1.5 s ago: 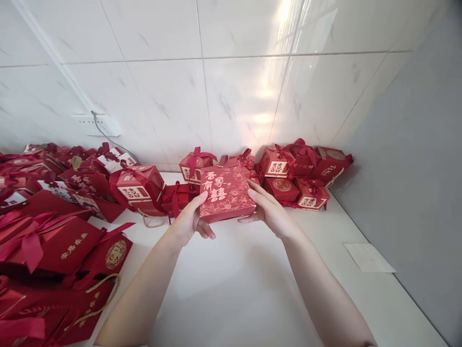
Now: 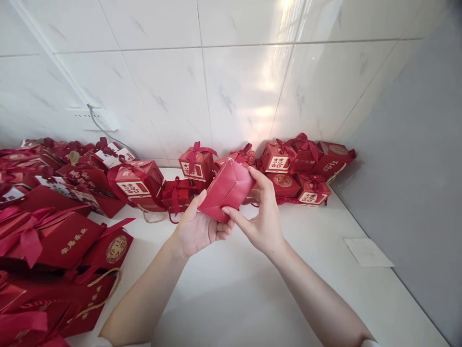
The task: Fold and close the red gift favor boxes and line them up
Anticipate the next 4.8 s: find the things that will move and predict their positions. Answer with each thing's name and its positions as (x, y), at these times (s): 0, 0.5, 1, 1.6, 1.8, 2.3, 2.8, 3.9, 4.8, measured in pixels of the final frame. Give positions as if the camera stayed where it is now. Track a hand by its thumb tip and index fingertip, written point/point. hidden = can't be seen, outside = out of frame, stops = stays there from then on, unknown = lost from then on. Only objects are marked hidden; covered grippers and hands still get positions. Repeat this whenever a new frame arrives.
red triangular floral favor box with strap: (227, 190) (226, 191) (226, 194) (226, 195) (226, 194) (227, 194) (228, 195) (226, 177) (231, 179)
left hand: (207, 190)/(232, 210) (207, 191)/(232, 205) (207, 191)/(234, 202) (207, 191)/(233, 201) (206, 191)/(233, 201) (208, 193)/(233, 206) (208, 193)/(234, 207) (204, 190)/(216, 188) (223, 207)/(214, 184)
right hand: (227, 210)/(250, 169) (229, 206)/(250, 169) (244, 200)/(251, 180) (245, 199)/(251, 180) (245, 200)/(250, 180) (237, 203)/(253, 181) (237, 204)/(255, 182) (251, 187)/(243, 177) (253, 183)/(244, 173)

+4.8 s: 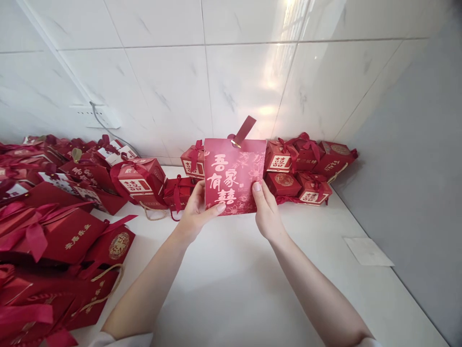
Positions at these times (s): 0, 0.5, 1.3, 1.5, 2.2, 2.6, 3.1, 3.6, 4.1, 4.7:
red triangular floral favor box with strap: (233, 176) (238, 184) (240, 183) (239, 183) (230, 166) (231, 166) (231, 167) (232, 165) (194, 162) (190, 164)
left hand: (226, 205)/(217, 181) (230, 212)/(223, 180) (229, 210)/(226, 176) (231, 208)/(222, 177) (237, 208)/(193, 168) (237, 208)/(186, 174) (233, 207)/(191, 175) (235, 208)/(191, 172) (178, 180)/(205, 175) (181, 183)/(211, 182)
right hand: (256, 181)/(246, 171) (243, 195)/(263, 159) (253, 187)/(247, 165) (253, 186)/(245, 166) (243, 191)/(239, 172) (244, 190)/(239, 173) (243, 189)/(237, 181) (246, 186)/(237, 175) (252, 184)/(236, 177) (245, 190)/(237, 176)

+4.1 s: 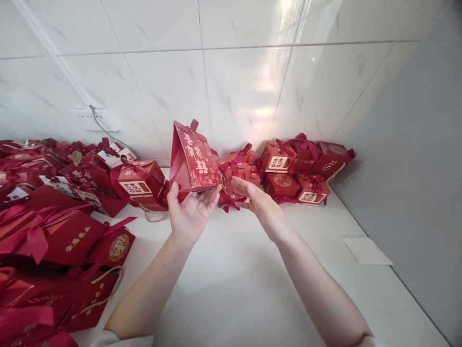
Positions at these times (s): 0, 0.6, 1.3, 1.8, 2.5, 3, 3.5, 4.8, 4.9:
red triangular floral favor box with strap: (193, 164) (188, 165) (231, 178) (227, 181) (227, 181) (201, 177) (187, 180) (232, 224) (232, 225)
left hand: (177, 182)/(203, 177) (180, 185)/(210, 183) (210, 190)/(221, 187) (210, 188)/(223, 183) (211, 189)/(223, 183) (201, 193)/(219, 187) (200, 195)/(213, 184) (234, 216)/(236, 212) (234, 217)/(234, 214)
right hand: (250, 185)/(234, 178) (242, 190)/(235, 177) (256, 182)/(254, 163) (249, 188)/(249, 166) (249, 188)/(249, 166) (254, 187)/(246, 170) (245, 192)/(239, 178) (245, 211)/(232, 200) (247, 210)/(236, 206)

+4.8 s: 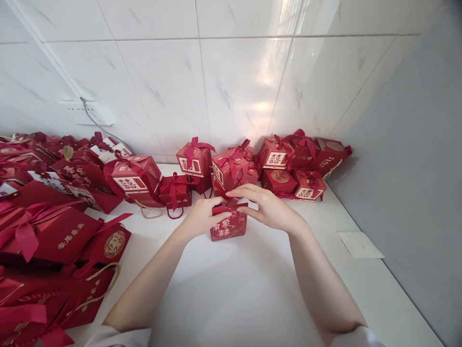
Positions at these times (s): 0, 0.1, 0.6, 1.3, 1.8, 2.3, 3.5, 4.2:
red triangular floral favor box with strap: (229, 221) (229, 221) (229, 222) (229, 221) (230, 222) (228, 222) (226, 223) (222, 229)
left hand: (231, 213)/(232, 208) (231, 213)/(231, 210) (231, 213)/(232, 212) (228, 207)/(228, 213) (233, 214)/(234, 208) (232, 212)/(230, 214) (232, 215)/(225, 219) (206, 222)/(193, 202)
right hand: (242, 207)/(229, 196) (244, 206)/(233, 202) (246, 208)/(242, 208) (249, 203)/(242, 206) (249, 208)/(243, 209) (250, 209)/(242, 209) (243, 208)/(235, 206) (233, 224)/(243, 231)

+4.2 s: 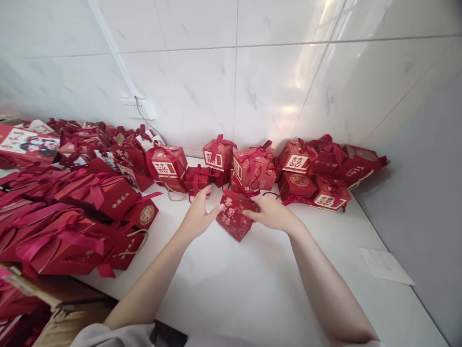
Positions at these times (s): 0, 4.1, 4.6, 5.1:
right hand: (246, 212)/(255, 219) (215, 256)/(213, 259) (256, 178)/(250, 179) (260, 132)/(259, 133)

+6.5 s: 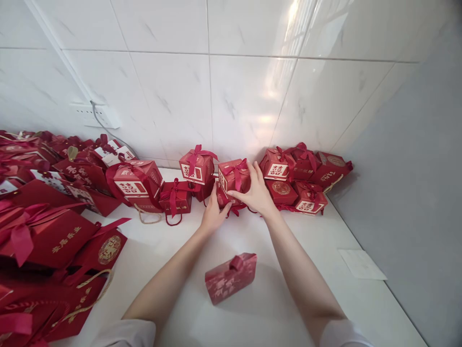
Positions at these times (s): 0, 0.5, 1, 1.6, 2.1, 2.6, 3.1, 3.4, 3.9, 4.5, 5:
red hexagonal favor box with ribbon bow: (235, 177) (228, 174) (253, 169) (251, 164) stops
small red favor box with label and ribbon: (231, 200) (229, 197) (226, 183) (225, 170) (227, 174) stops
red hexagonal favor box with white label and bow: (197, 166) (197, 166) (197, 166) (197, 166) (196, 166) (217, 154) (227, 157) stops
small dark red favor box with cord handle: (202, 189) (202, 189) (202, 189) (202, 189) (202, 189) (202, 189) (201, 175) (205, 171) stops
small red square favor box with ribbon: (175, 198) (175, 198) (175, 198) (175, 198) (175, 198) (175, 198) (175, 198) (175, 198) (176, 192) (187, 183) (182, 182)
large red hexagonal favor box with white label: (136, 180) (136, 180) (136, 180) (136, 180) (136, 180) (136, 180) (136, 180) (136, 180) (135, 179) (160, 162) (155, 160)
red favor box with gold cord handle: (146, 203) (146, 203) (146, 203) (146, 203) (146, 203) (146, 203) (146, 203) (146, 203) (144, 200) (164, 181) (159, 181)
left hand: (230, 203)/(216, 183) (227, 203)/(216, 188) (221, 199)/(212, 185) (232, 194)/(227, 182) (206, 181)/(184, 168) (224, 168)/(201, 147) (217, 189)/(211, 171) (218, 183)/(213, 162) (179, 198)/(133, 198) (193, 193)/(166, 175) (192, 192)/(166, 178)
right hand: (232, 191)/(248, 163) (223, 177)/(236, 148) (256, 171)/(252, 155) (241, 190)/(241, 183) (234, 202)/(232, 196) stops

